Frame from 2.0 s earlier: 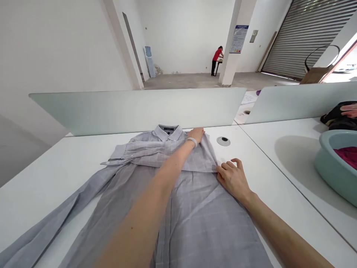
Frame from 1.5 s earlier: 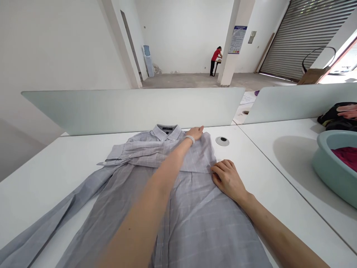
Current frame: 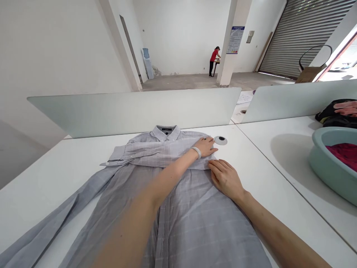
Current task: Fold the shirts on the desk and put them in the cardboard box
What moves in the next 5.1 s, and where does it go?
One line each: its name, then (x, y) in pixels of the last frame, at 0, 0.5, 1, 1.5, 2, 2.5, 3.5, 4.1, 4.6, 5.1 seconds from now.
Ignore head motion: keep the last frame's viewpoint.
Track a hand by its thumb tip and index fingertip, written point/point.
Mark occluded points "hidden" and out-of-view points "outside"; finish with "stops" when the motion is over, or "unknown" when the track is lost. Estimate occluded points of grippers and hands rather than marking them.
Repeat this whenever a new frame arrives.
light gray long-sleeved shirt: (165, 199) (166, 208) (167, 213) (166, 211) (168, 203) (167, 199) (172, 211) (171, 206) (169, 204) (169, 204)
left hand: (217, 149)/(216, 144) (189, 143)/(190, 137) (124, 151)/(124, 152) (125, 146)/(125, 145) (201, 136)/(199, 135) (215, 136)/(215, 134) (117, 158)/(122, 154) (116, 168)/(117, 164) (116, 161)/(122, 160) (113, 159)/(118, 159)
right hand: (213, 170)/(206, 168) (212, 172)/(210, 174) (211, 172)/(210, 174) (219, 167)/(216, 169) (225, 167)/(222, 166) (227, 168)/(223, 163) (162, 148)/(160, 150) (141, 154)/(142, 154) (138, 152)/(136, 152) (128, 162)/(123, 164)

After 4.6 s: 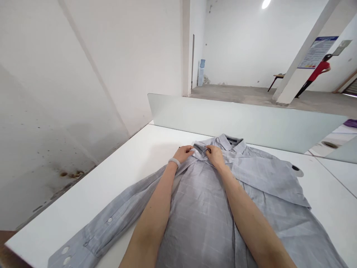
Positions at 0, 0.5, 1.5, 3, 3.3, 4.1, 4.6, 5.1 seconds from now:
light gray long-sleeved shirt: (233, 210) (234, 210) (236, 213) (235, 218) (235, 215) (238, 219) (238, 224) (236, 215)
left hand: (194, 152)/(196, 152) (189, 149)/(191, 150) (203, 159)/(205, 153) (177, 154)/(176, 152) (175, 149)/(177, 150) (157, 176)/(157, 157) (103, 151)/(106, 153) (152, 164)/(155, 161)
right hand: (209, 151)/(204, 150) (201, 157)/(196, 156) (238, 163)/(235, 156) (206, 162)/(200, 159) (207, 162)/(200, 160) (201, 167)/(198, 157) (199, 170)/(196, 161) (197, 149)/(195, 148)

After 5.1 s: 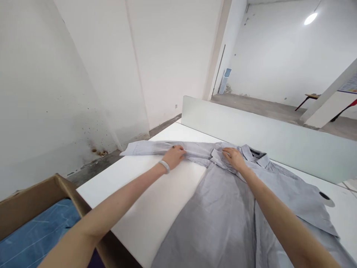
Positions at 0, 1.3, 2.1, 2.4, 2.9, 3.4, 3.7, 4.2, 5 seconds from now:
light gray long-sleeved shirt: (258, 220) (244, 205) (257, 219) (255, 218) (255, 216) (256, 230) (258, 238) (254, 243) (251, 233)
left hand: (183, 157)/(185, 154) (200, 165)/(198, 165) (160, 142)/(160, 145) (164, 143)/(164, 145) (145, 138)/(146, 140) unknown
right hand: (223, 153)/(220, 151) (206, 140)/(205, 141) (226, 160)/(225, 161) (226, 161)/(226, 162) (226, 160)/(226, 162) (258, 145)/(248, 149) (329, 162)/(297, 159) (305, 195)/(306, 189) (312, 195)/(314, 191)

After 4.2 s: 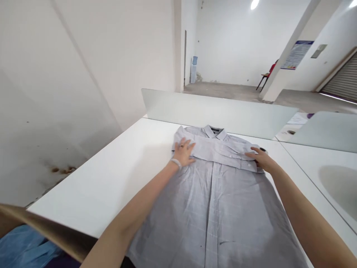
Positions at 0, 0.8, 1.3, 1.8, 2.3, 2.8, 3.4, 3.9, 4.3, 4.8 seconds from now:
light gray long-sleeved shirt: (214, 198) (213, 192) (214, 191) (215, 184) (213, 176) (212, 172) (214, 176) (215, 180) (215, 185) (213, 188)
left hand: (196, 160)/(196, 145) (186, 153)/(181, 140) (179, 151)/(180, 142) (177, 149)/(178, 144) (176, 149)/(179, 149) (174, 151)/(179, 151) (175, 150)/(178, 150) (175, 151)/(179, 151) (178, 148)/(179, 143) (194, 144)/(192, 138)
right hand: (245, 153)/(247, 148) (252, 152)/(254, 149) (258, 151)/(259, 150) (208, 131)/(207, 132) (185, 127)/(186, 130) (180, 127)/(180, 129) (191, 131)/(194, 135) (195, 131)/(194, 132) (250, 141)/(249, 142) (256, 150)/(257, 151)

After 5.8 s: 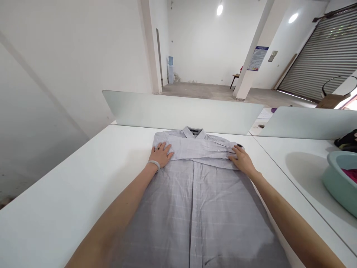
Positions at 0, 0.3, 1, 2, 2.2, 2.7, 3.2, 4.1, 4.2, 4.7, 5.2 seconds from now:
light gray long-sleeved shirt: (196, 196) (197, 195) (199, 196) (199, 197) (199, 196) (199, 196) (200, 204) (202, 212) (201, 212) (201, 210) (201, 209)
left hand: (173, 152)/(170, 145) (173, 153)/(170, 145) (172, 158)/(172, 150) (162, 159)/(166, 148) (173, 150)/(172, 143) unknown
right hand: (230, 156)/(231, 149) (228, 162)/(229, 155) (233, 158)/(229, 154) (233, 161)/(230, 156) (225, 156)/(228, 149) (224, 158)/(227, 150) (236, 182)/(236, 165) outside outside outside outside

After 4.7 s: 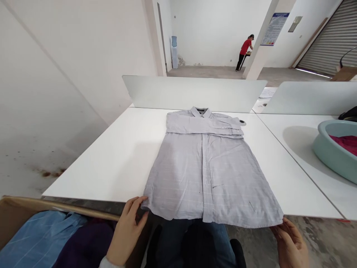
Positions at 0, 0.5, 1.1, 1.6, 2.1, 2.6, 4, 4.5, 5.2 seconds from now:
light gray long-sleeved shirt: (206, 162) (206, 162) (205, 161) (206, 161) (206, 161) (206, 162) (206, 153) (207, 136) (207, 138)
left hand: (147, 210)/(148, 199) (139, 208)/(141, 207) (145, 203)/(139, 201) (151, 204)/(148, 206) (149, 205)/(145, 204) (143, 210)/(147, 199) unknown
right hand: (277, 225)/(279, 220) (278, 221)/(279, 223) (282, 219)/(277, 222) (274, 220)/(272, 223) (268, 219)/(267, 221) (286, 231)/(282, 221) (295, 137)/(291, 144) (237, 111)/(237, 115) (232, 117)/(234, 117)

